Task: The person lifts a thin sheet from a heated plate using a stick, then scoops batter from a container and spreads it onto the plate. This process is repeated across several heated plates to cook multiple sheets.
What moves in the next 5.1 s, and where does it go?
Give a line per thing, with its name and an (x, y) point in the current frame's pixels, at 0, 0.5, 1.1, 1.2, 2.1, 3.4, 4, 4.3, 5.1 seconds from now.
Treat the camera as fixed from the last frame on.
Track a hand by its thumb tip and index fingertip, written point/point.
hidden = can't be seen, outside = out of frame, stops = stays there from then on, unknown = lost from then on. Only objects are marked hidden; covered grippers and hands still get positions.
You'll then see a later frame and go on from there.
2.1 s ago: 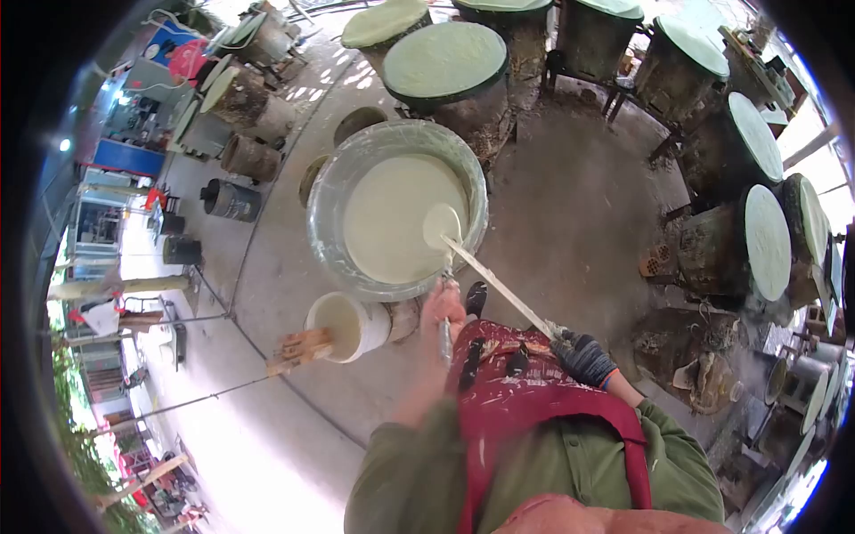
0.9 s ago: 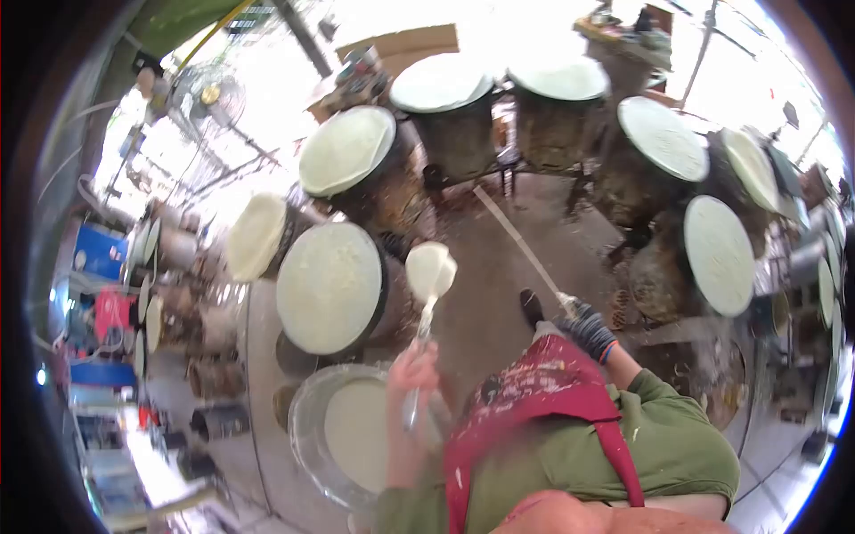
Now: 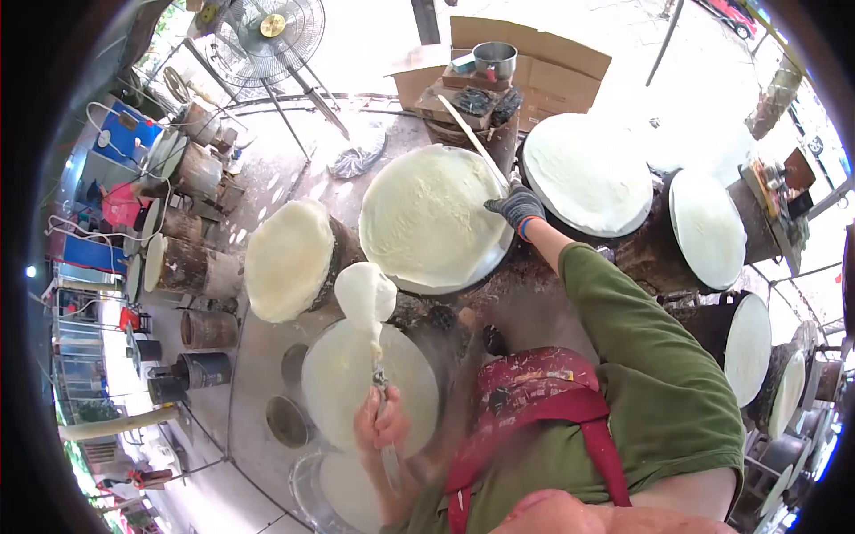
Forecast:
metal ladle: (374, 340) (348, 272) (518, 135) (539, 125) (555, 100) (735, 161) (754, 185) (783, 230) (748, 235)
long wooden spreading stick: (476, 144) (452, 89) (648, 151) (649, 149) (681, 80) (753, 184) hidden (837, 333) (771, 275)
thin round cooked sheet: (430, 216) (430, 200) (583, 177) (585, 174) (615, 134) (719, 228) (803, 338) (830, 395) (791, 390)
left hand: (368, 391)/(391, 393) (341, 322)/(363, 319) (502, 165)/(533, 168) (524, 150)/(552, 153) (533, 112)/(552, 125) (727, 162)/(737, 176) (746, 180)/(748, 195) (780, 224)/(781, 239) (742, 249)/(742, 238)
right hand: (490, 207)/(516, 177) (475, 155)/(479, 151) (643, 183)/(650, 181) (647, 184)/(658, 182) (669, 135)/(673, 132) (756, 229)/(758, 224) (832, 344)/(834, 341) (834, 375)/(834, 372) (761, 326)/(764, 316)

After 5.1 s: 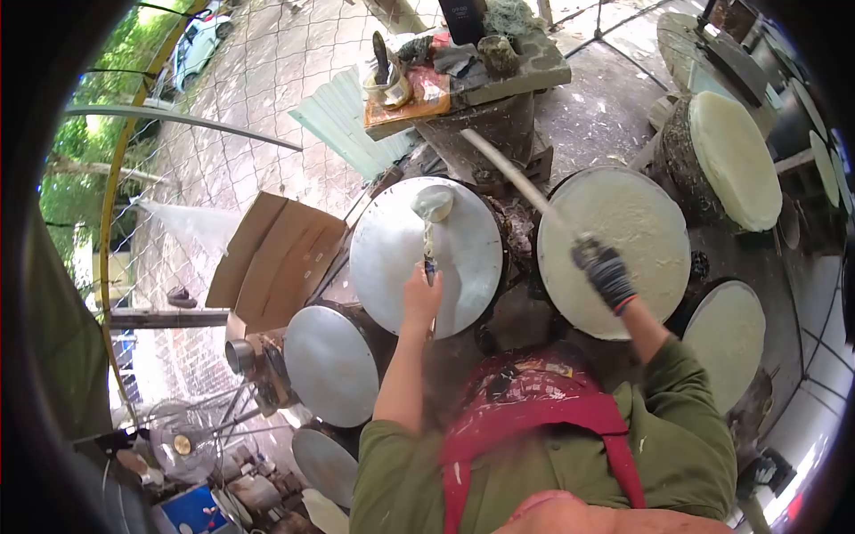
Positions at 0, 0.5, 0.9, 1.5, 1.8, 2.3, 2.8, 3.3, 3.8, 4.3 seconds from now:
metal ladle: (429, 240) (303, 249) (309, 294) (323, 344) (325, 355) (338, 363) (340, 320) (405, 359) (320, 394) (338, 411)
long wooden spreading stick: (522, 184) (429, 237) (438, 239) (415, 245) (429, 232) (413, 268) (423, 247) (446, 290) (417, 303) (450, 284)
left hand: (438, 274)/(426, 260) (338, 280)/(335, 276) (326, 326)/(335, 326) (344, 366)/(348, 365) (348, 371)/(354, 372) (359, 382)/(366, 384) (357, 342)/(356, 348) (412, 397)/(408, 397) (339, 423)/(347, 421) (361, 434)/(371, 432)
right hand: (579, 260)/(573, 240) (459, 288)/(463, 283) (461, 280)/(469, 274) (448, 270)/(454, 264) (460, 248)/(465, 239) (443, 259)/(449, 258) (466, 236)/(469, 231) (490, 295)/(490, 291) (425, 340)/(436, 335) (483, 322)/(489, 318)

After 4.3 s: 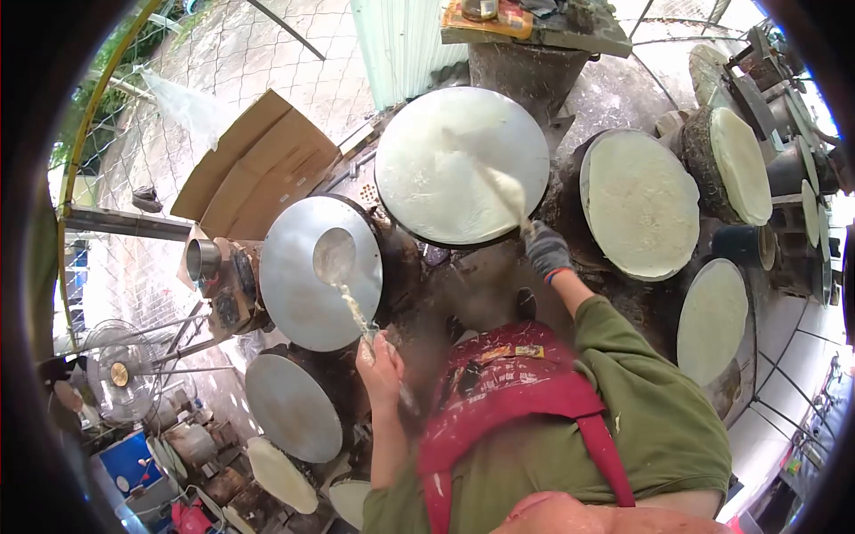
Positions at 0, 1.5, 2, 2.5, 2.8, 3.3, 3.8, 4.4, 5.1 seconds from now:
metal ladle: (350, 300) (414, 260) (419, 203) (437, 180) (426, 203) (447, 199) (488, 193) (586, 250) (519, 509)
long wooden spreading stick: (497, 184) (525, 175) (527, 152) (488, 210) (459, 221) (571, 161) (663, 84) (809, 197) (700, 183)
thin round cooked sheet: (641, 204) (641, 204) (641, 204) (641, 204) (641, 204) (641, 204) (678, 188) (748, 154) (738, 164)
left hand: (378, 335)/(389, 335) (438, 299)/(448, 303) (439, 234)/(445, 243) (448, 203)/(452, 211) (428, 211)/(437, 217) (413, 225)/(441, 231) (462, 231)/(486, 237) (567, 307)/(596, 304) (534, 526)/(547, 518)
right hand: (527, 228)/(529, 229) (556, 207)/(555, 221) (559, 187)/(554, 189) (504, 254)/(500, 251) (472, 267)/(468, 256) (586, 215)/(598, 198) (714, 148)/(706, 141) (785, 189)/(784, 193) (686, 217)/(694, 204)

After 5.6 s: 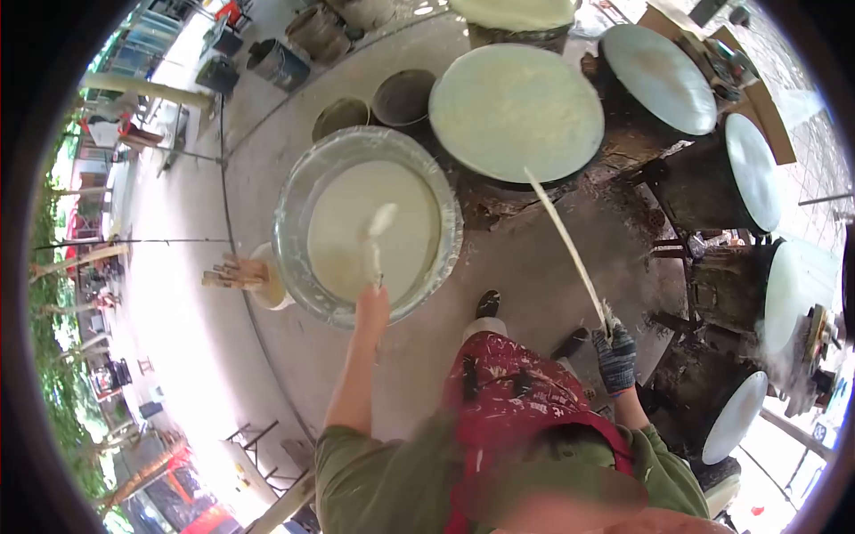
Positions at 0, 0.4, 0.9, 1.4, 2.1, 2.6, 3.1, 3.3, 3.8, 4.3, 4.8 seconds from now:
metal ladle: (374, 254) (397, 224) (414, 306) (269, 329) (610, 78) (716, 60) (656, 2) outside (608, 29) (607, 59) (628, 60)
long wooden spreading stick: (568, 250) (529, 260) (471, 326) (543, 266) (688, 139) (727, 89) (690, 72) (700, 83) (681, 65) (673, 61) (673, 48)
left hand: (381, 283)/(376, 286) (394, 243)/(388, 248) (406, 330)/(417, 335) (269, 351)/(287, 351) (596, 89)/(613, 103) (719, 69)/(719, 79) (669, 33)/(658, 22) (654, 23)/(645, 20) (622, 54)/(624, 62) (630, 88)/(624, 96) (650, 87)/(650, 93)
right hand: (599, 332)/(606, 318) (560, 336)/(568, 320) (525, 390)/(526, 377) (579, 350)/(578, 336) (701, 225)/(700, 215) (735, 139)/(732, 141) (703, 108)/(699, 112) (708, 112)/(703, 114) (703, 92)/(697, 95) (707, 90)/(702, 89) (704, 78)/(701, 85)

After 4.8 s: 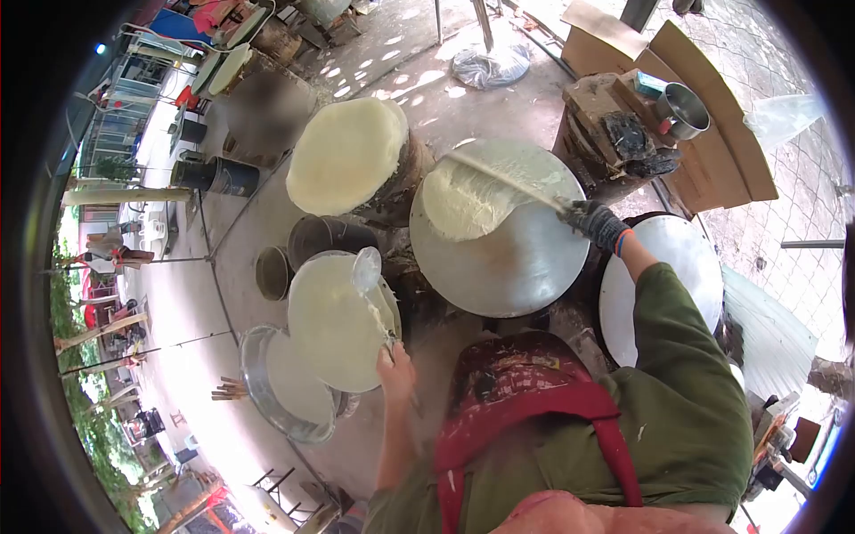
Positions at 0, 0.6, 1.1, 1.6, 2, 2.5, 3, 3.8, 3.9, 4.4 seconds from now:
metal ladle: (379, 310) (386, 262) (434, 320) (340, 318) (346, 346) (394, 358) (419, 348) (473, 277) (490, 247) (475, 283)
long wooden spreading stick: (509, 182) (494, 243) (507, 269) (428, 257) (476, 301) (513, 302) (548, 227) (580, 254) (569, 279) (542, 287)
left hand: (399, 344)/(403, 347) (401, 294)/(397, 301) (434, 358)/(425, 361) (355, 365)/(362, 361) (361, 385)/(367, 382) (410, 394)/(418, 392) (434, 386)/(441, 386) (479, 312)/(482, 320) (494, 268)/(495, 280) (483, 295)/(489, 309)
right hand: (558, 221)/(559, 224) (563, 241)/(562, 236) (575, 278)/(576, 277) (446, 312)/(450, 309) (480, 339)/(483, 335) (554, 341)/(558, 337) (578, 283)/(587, 278) (592, 311)/(584, 310) (587, 319)/(582, 311) (525, 338)/(520, 337)

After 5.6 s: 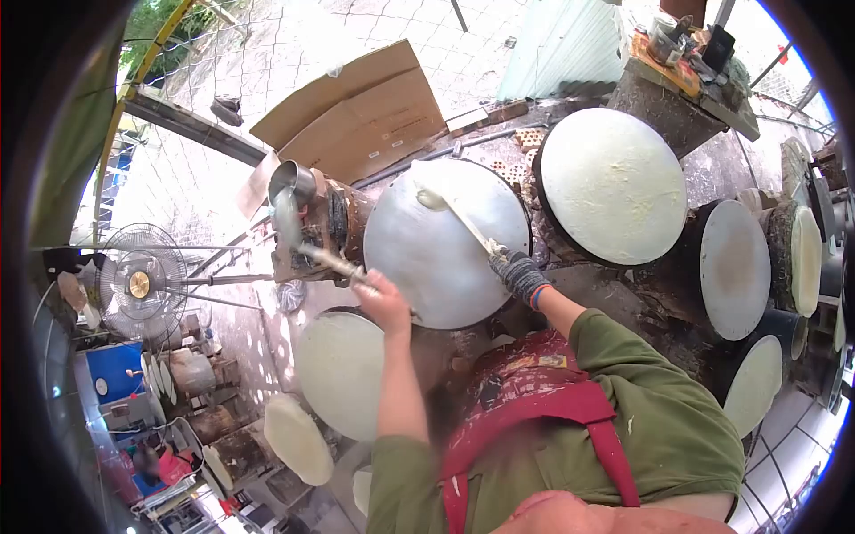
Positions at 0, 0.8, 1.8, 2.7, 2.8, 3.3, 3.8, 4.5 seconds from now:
metal ladle: (321, 255) (346, 338) (388, 358) (453, 356) (412, 377) (390, 422) (437, 390) (456, 370)
long wooden spreading stick: (461, 218) (423, 235) (416, 243) (463, 259) (433, 298) (468, 278) (474, 302) (435, 179)
left hand: (376, 272)/(368, 272) (375, 361)/(381, 364) (414, 368)/(416, 372) (464, 398)/(460, 397) (436, 411)/(435, 408) (423, 444)/(427, 440) (473, 416)/(478, 412) (496, 397)/(499, 394)
right hand: (495, 262)/(495, 246) (486, 249)/(485, 242) (476, 220)/(477, 218) (515, 301)/(506, 305) (467, 334)/(461, 336) (488, 328)/(490, 322) (537, 299)/(544, 297) (485, 183)/(495, 176)

